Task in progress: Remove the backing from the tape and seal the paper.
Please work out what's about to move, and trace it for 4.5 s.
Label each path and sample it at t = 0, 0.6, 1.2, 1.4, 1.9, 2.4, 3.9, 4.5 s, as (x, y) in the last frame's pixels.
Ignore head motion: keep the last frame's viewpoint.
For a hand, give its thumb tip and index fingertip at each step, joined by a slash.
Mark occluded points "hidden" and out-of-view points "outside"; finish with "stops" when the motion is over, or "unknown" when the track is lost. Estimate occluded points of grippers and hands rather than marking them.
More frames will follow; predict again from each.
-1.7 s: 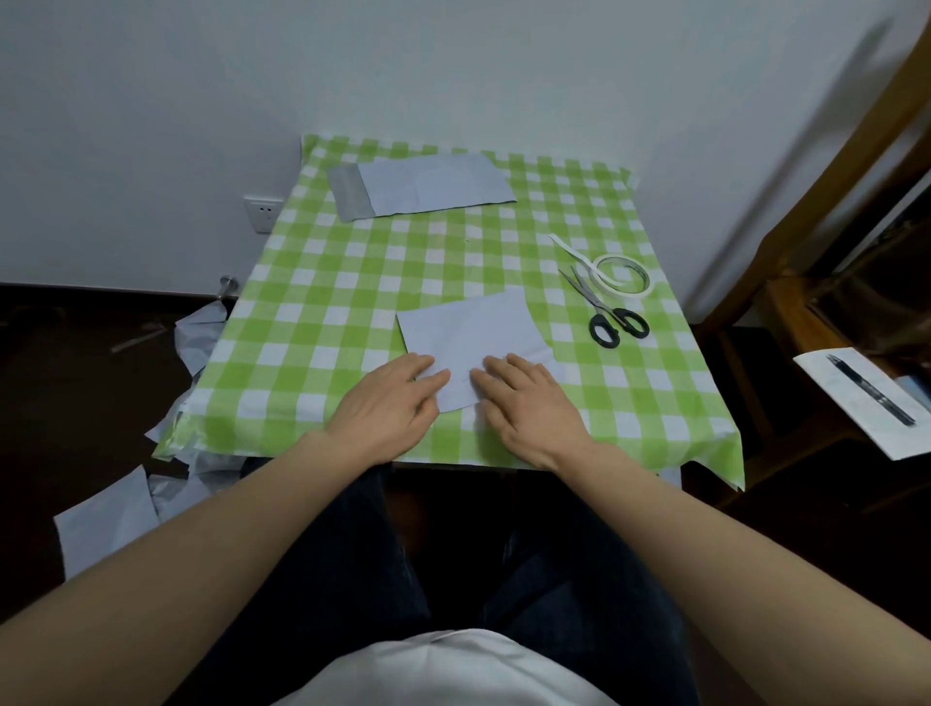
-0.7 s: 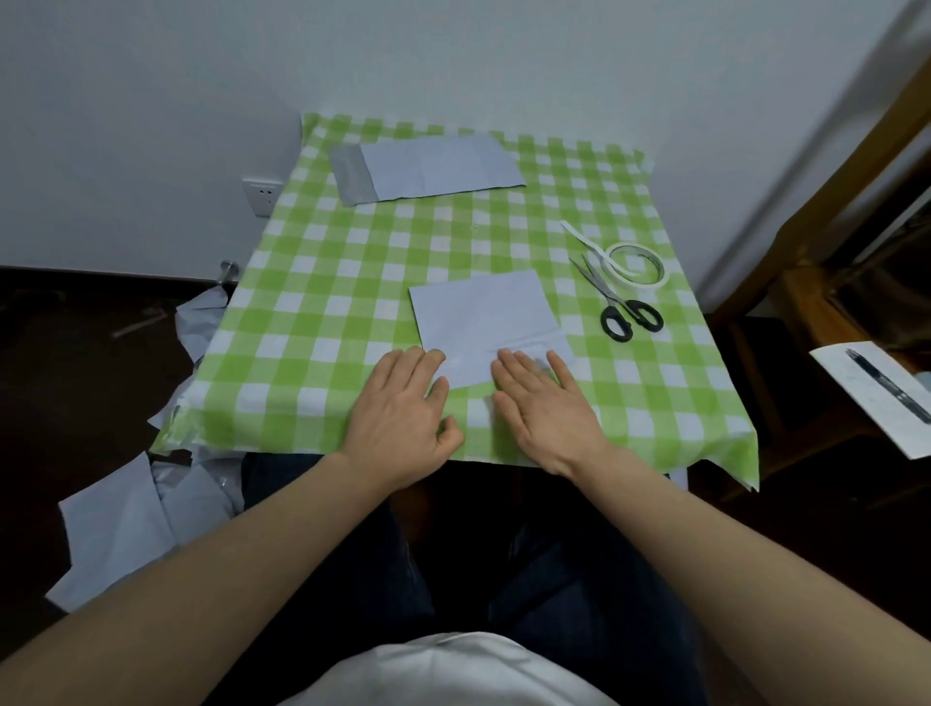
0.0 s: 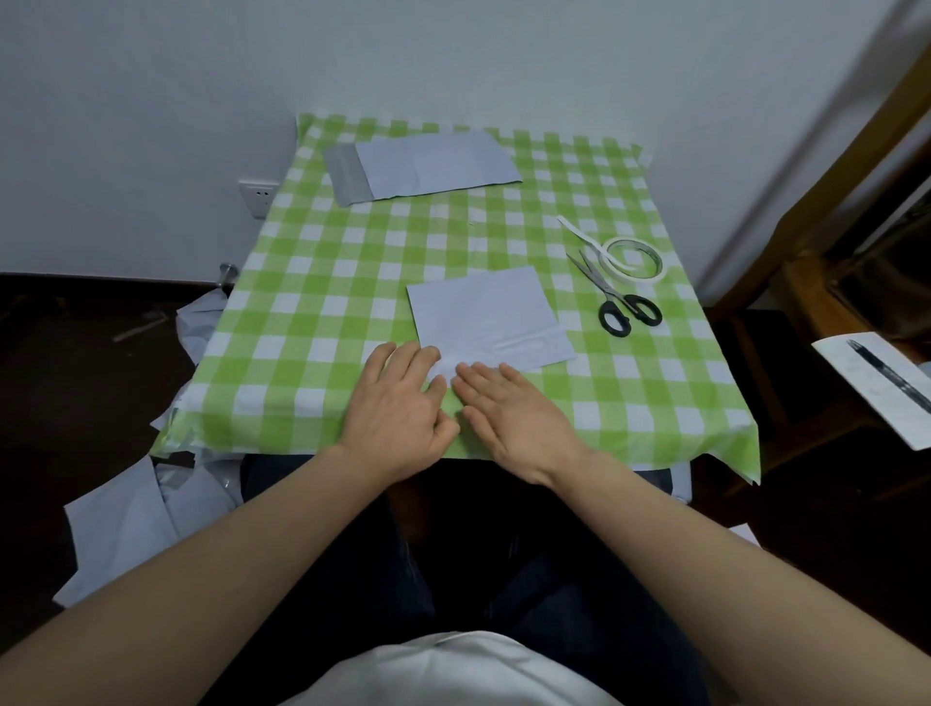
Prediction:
left hand: (433, 417)/(420, 405) (481, 410)/(475, 365) (507, 399)/(499, 361) (507, 400)/(486, 381) (516, 382)/(501, 373) (515, 378)/(498, 374) (484, 405)/(485, 355) (480, 354)/(476, 313)
right hand: (470, 409)/(452, 370) (500, 400)/(482, 364) (545, 387)/(526, 356) (549, 375)/(536, 349) (565, 378)/(544, 352) (564, 372)/(552, 355) (541, 382)/(532, 352) (495, 364)/(500, 323)

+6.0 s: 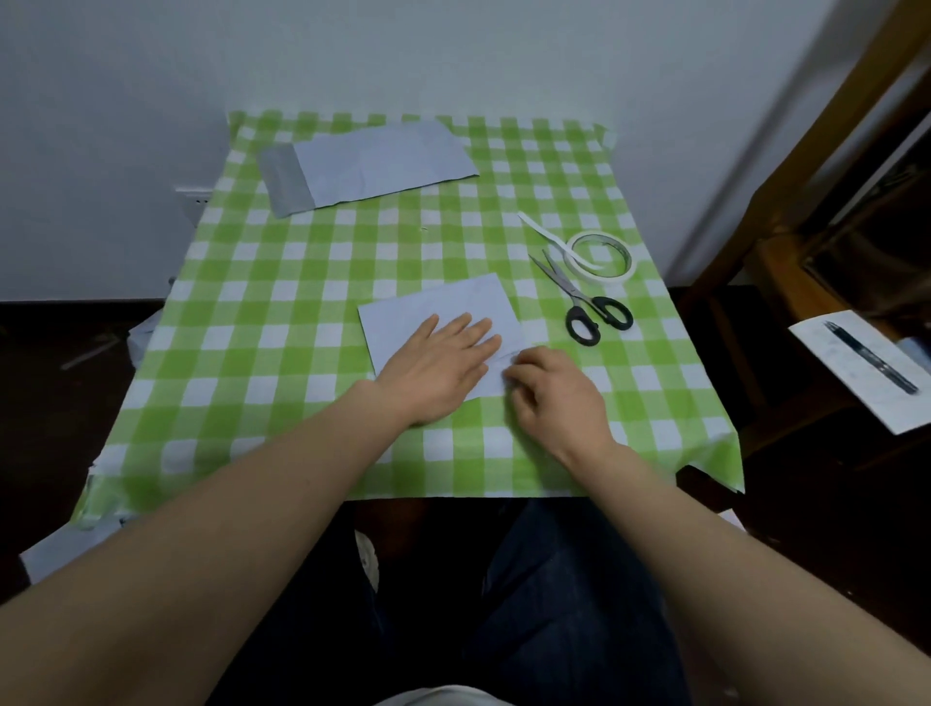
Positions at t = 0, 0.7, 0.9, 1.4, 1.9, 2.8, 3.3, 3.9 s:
left hand: (485, 358)/(499, 324) (478, 337)/(473, 294) (454, 308)/(444, 270) (489, 353)/(498, 313) (471, 345)/(462, 295) (458, 344)/(434, 285) (449, 329)/(419, 283) (443, 328)/(419, 287)
right hand: (514, 379)/(506, 381) (508, 392)/(507, 366) (513, 354)/(502, 341) (536, 350)/(528, 343) (464, 318)/(459, 295) (437, 302)/(457, 282) (451, 307)/(456, 279) (457, 305)/(462, 274)

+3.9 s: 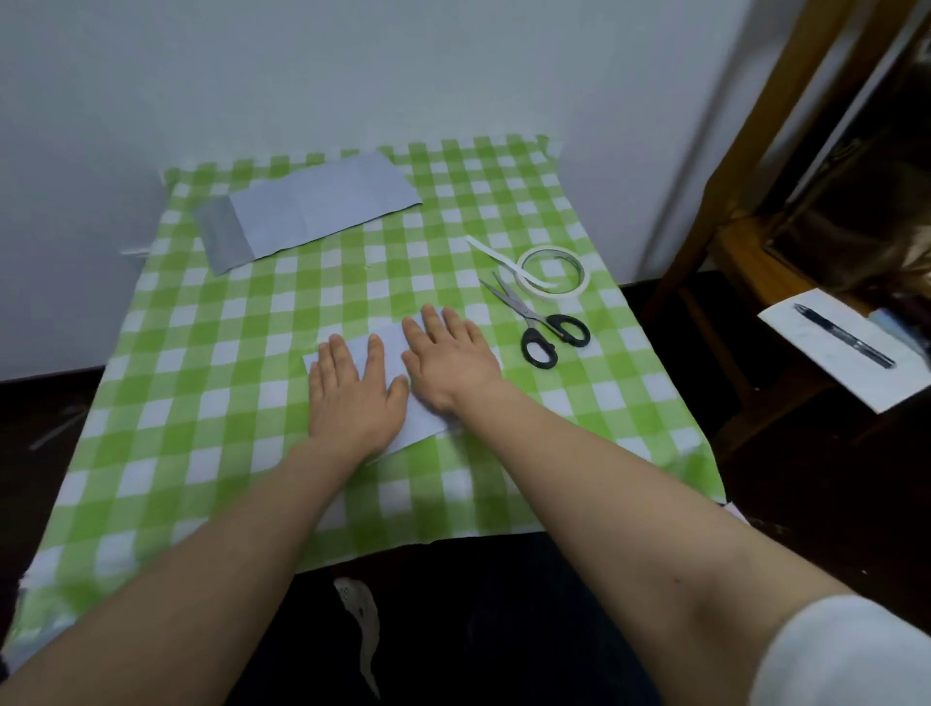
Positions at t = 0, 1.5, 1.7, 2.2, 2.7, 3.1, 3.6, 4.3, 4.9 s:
white folded paper envelope: (404, 383) (393, 385) (391, 385) (394, 385) (403, 378) (403, 379) (395, 388) (395, 390) (360, 307)
left hand: (396, 371)/(367, 330) (383, 377)/(355, 339) (382, 377)/(351, 338) (369, 359)/(355, 322) (382, 370)/(353, 327) (404, 383)/(373, 338) (373, 387)/(331, 331) (349, 364)/(326, 329) (329, 336)/(321, 330)
right hand: (408, 345)/(411, 310) (399, 370)/(398, 329) (399, 370)/(397, 331) (387, 341)/(381, 311) (419, 345)/(428, 304) (427, 363)/(438, 321) (467, 352)/(476, 324) (439, 379)/(448, 360) (421, 314)/(430, 302)

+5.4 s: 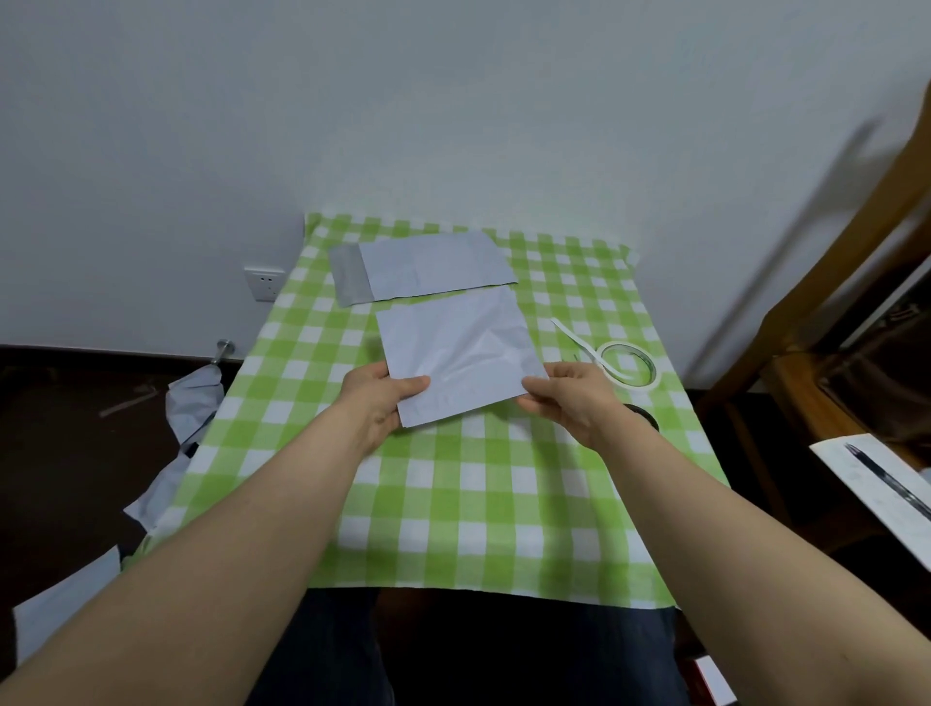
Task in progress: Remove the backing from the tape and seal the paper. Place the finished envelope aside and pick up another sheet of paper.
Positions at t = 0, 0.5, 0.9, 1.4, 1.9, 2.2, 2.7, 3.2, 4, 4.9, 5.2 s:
white folded paper envelope: (460, 354) (466, 370) (462, 365) (469, 357) (474, 365) (470, 365) (482, 371) (488, 337) (539, 305) stops
left hand: (430, 386)/(420, 367) (433, 393)/(421, 376) (427, 389)/(415, 373) (431, 387)/(428, 366) (473, 391)/(467, 358) (473, 391)/(471, 360) (460, 376)/(430, 322) (427, 330)/(404, 317) (388, 301)/(390, 281) (373, 299)/(361, 295) (352, 286)/(356, 280)
right hand: (523, 381)/(519, 380) (538, 414)/(522, 406) (533, 410)/(518, 395) (538, 397)/(523, 377) (487, 389)/(491, 357) (495, 374)/(504, 346) (512, 356)/(511, 344) (519, 347)/(524, 333) (486, 280)/(481, 270) (413, 290)/(404, 288) (407, 293)/(399, 283)

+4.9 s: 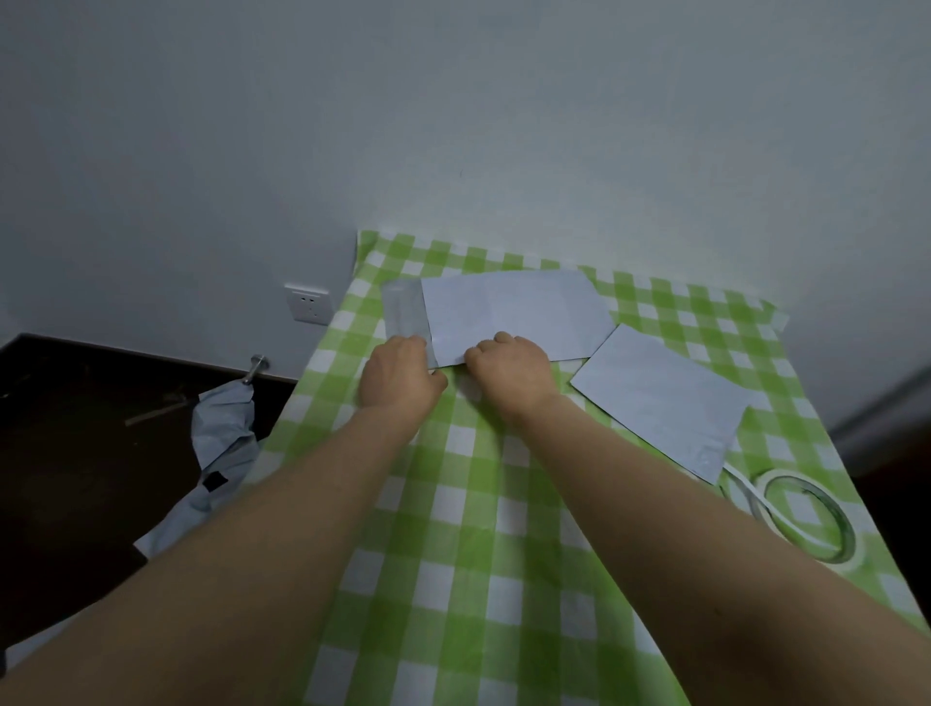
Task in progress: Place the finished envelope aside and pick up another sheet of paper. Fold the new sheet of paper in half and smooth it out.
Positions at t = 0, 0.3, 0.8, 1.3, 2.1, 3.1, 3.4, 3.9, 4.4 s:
white sheet with gray flap: (498, 314) (482, 315) (471, 453) (522, 596) (532, 499) (517, 533) stops
left hand: (436, 369)/(421, 360) (410, 354)/(417, 342) (550, 552)/(530, 547) (535, 671)/(553, 602) (461, 616)/(442, 613) (426, 571)/(399, 621) (421, 574)/(397, 626) (427, 571)/(408, 627) (438, 573)/(410, 601)
right hand: (491, 362)/(478, 354) (484, 370)/(474, 352) (550, 517)/(516, 493) (656, 686)/(595, 643) (623, 579)/(644, 619) (606, 602)/(618, 627) (609, 597)/(621, 609) (591, 635)/(624, 592) (595, 627)/(631, 573)

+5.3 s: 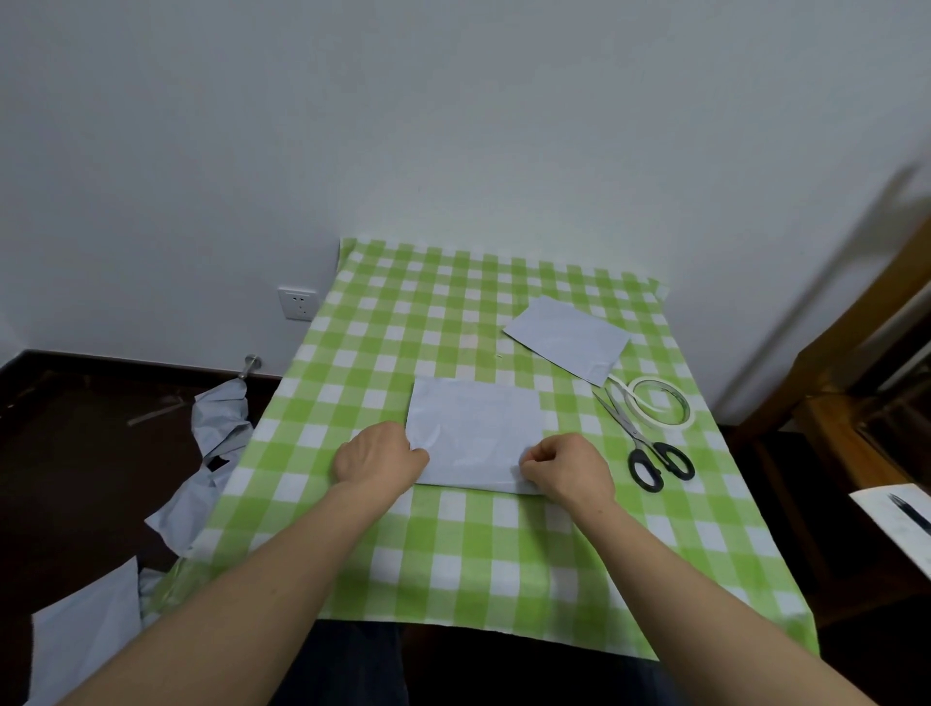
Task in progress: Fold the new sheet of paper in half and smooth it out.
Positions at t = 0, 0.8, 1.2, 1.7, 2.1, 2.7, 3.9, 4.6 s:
left hand: (403, 451)/(395, 461) (404, 436)/(398, 454) (406, 433)/(423, 386) (478, 451)/(445, 421) (476, 457)/(442, 414) (474, 460)/(438, 413) (442, 456)/(485, 414) (480, 463)/(470, 402)
right hand: (535, 471)/(526, 474) (544, 462)/(524, 462) (539, 459)/(532, 458) (535, 457)/(534, 459) (500, 504)/(489, 474) (516, 516)/(507, 471) (490, 506)/(477, 455) (480, 435)/(481, 402)

